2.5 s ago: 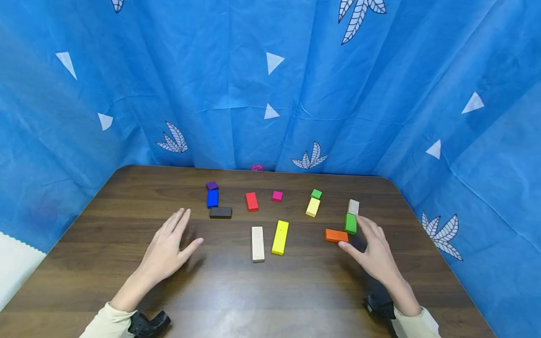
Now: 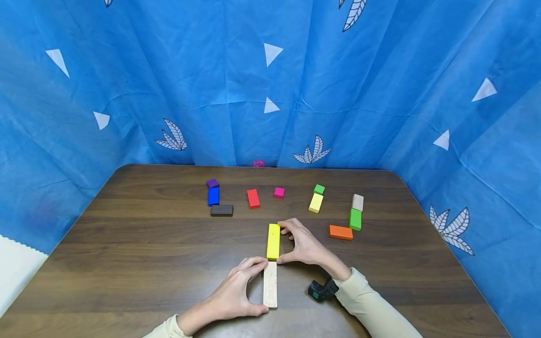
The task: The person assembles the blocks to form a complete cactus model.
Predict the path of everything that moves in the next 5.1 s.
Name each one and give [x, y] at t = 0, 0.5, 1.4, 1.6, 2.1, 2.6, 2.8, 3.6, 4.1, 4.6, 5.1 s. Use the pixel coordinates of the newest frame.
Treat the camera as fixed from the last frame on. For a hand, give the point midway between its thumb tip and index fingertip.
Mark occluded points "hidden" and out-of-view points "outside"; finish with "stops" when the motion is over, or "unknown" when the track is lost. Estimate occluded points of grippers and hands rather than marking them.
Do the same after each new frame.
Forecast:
small magenta block: [279, 192] [279, 192] [279, 192] [279, 192] [279, 192] [279, 193] [279, 192] [273, 217] [270, 221] stops
left hand: [268, 288] [267, 288] [266, 288] [267, 287] [273, 270] unknown
right hand: [275, 244] [274, 241] [272, 242] [274, 239] [281, 194] [280, 191] [280, 191] [275, 217] stops

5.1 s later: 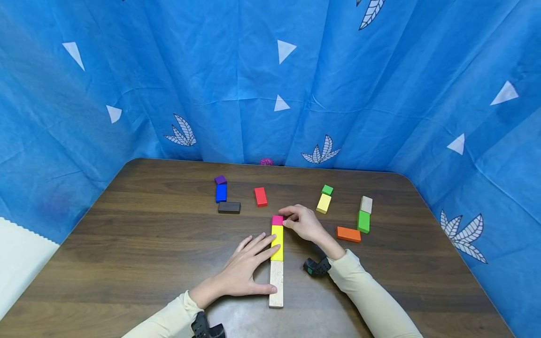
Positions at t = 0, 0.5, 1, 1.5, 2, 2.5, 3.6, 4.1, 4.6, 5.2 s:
orange block: [348, 235] [348, 234] [348, 234] [348, 232] [345, 231] [319, 228] [296, 237] stops
right hand: [280, 219] [320, 221] [357, 234] [358, 239] [355, 236] [328, 232] [304, 241] [303, 241] [324, 233] [371, 218]

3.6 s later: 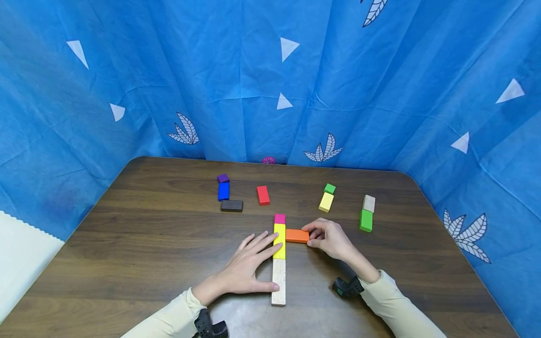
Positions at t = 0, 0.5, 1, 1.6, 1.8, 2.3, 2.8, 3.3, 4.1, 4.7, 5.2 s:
green rectangular block: [366, 221] [366, 221] [366, 221] [366, 221] [367, 220] [366, 220] [366, 221] [365, 222] [330, 223] [310, 220] [306, 221]
right hand: [306, 239] [305, 239] [326, 232] [373, 217] [371, 220] [372, 221] [372, 223] [371, 224] [334, 223] [315, 221] [310, 223]

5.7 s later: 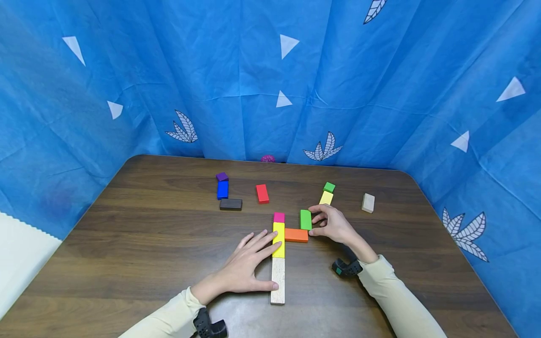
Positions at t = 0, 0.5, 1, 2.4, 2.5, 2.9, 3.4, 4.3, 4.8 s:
short natural wood block: [368, 203] [368, 203] [368, 203] [369, 200] [367, 196] [328, 186] [302, 193] [305, 198] [302, 202]
right hand: [310, 222] [312, 221] [369, 195] [375, 200] [373, 196] [334, 187] [307, 192] [308, 200] [307, 202]

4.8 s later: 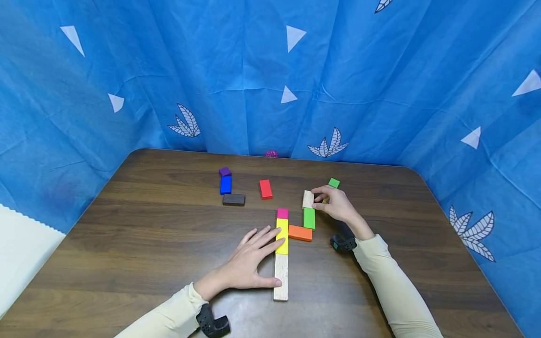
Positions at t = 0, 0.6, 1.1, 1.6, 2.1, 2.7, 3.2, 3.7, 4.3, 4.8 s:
right hand: [312, 199] [312, 199] [315, 196] [319, 202] [314, 226] [310, 234] stops

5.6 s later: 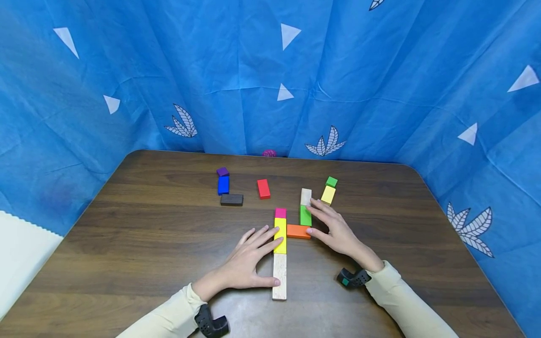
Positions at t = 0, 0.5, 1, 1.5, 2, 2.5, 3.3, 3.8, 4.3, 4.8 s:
red block: [264, 189] [264, 189] [264, 189] [264, 189] [264, 190] [263, 191] [276, 197] [278, 198] stops

